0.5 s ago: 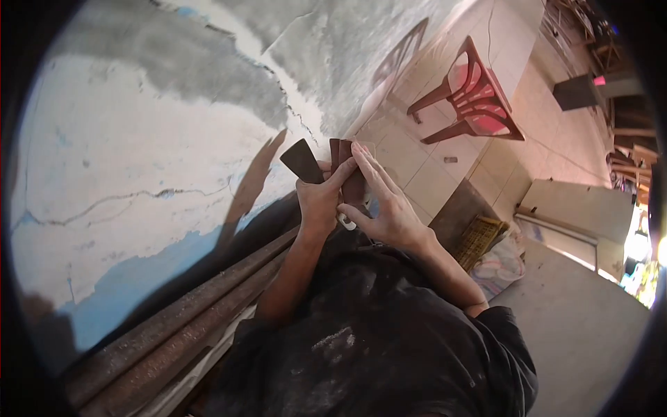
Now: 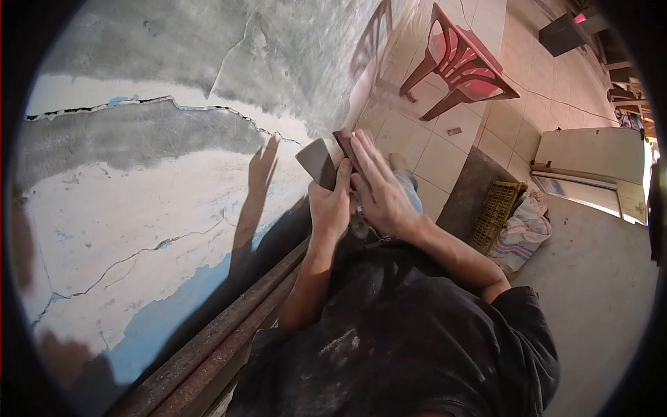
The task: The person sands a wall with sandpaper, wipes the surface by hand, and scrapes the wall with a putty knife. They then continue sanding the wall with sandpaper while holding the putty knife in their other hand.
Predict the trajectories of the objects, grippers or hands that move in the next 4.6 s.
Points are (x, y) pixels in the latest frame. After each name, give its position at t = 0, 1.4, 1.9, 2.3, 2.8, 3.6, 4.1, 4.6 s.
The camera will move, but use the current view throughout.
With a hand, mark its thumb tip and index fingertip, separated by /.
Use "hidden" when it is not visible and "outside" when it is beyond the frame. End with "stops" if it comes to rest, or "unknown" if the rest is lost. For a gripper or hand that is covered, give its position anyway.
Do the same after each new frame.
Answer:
metal putty knife: (324, 175) (220, 234) (188, 317) (190, 302) stops
folded sandpaper with pale backing: (350, 152) (324, 164) (277, 156) (279, 153) (271, 149) (280, 154) (260, 150) (282, 150)
reddish-brown sandpaper piece: hidden (232, 205) (160, 295) (162, 284) stops
left hand: (346, 161)/(353, 154) (231, 212)/(229, 208) (154, 306)/(181, 303) (154, 293)/(194, 296) (152, 294)/(191, 298) (150, 290)/(189, 295) stops
right hand: (360, 175)/(359, 137) (319, 177)/(314, 148) (271, 174)/(263, 147) (267, 176)/(265, 143) (265, 173)/(261, 143) (266, 179)/(263, 145) (259, 177)/(255, 143) (272, 170)/(267, 144)

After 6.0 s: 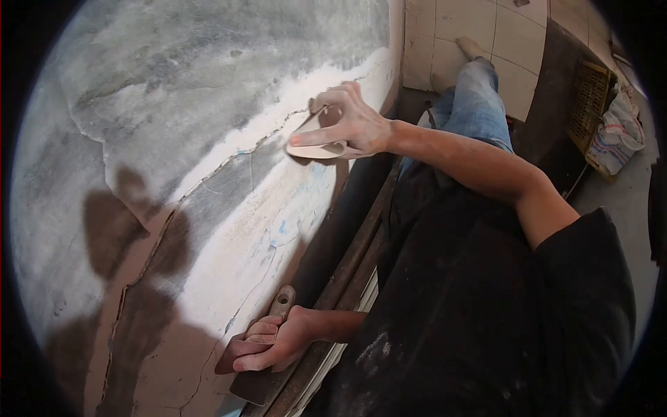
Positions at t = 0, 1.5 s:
right hand: (311, 165)/(285, 148) (316, 162)/(287, 164)

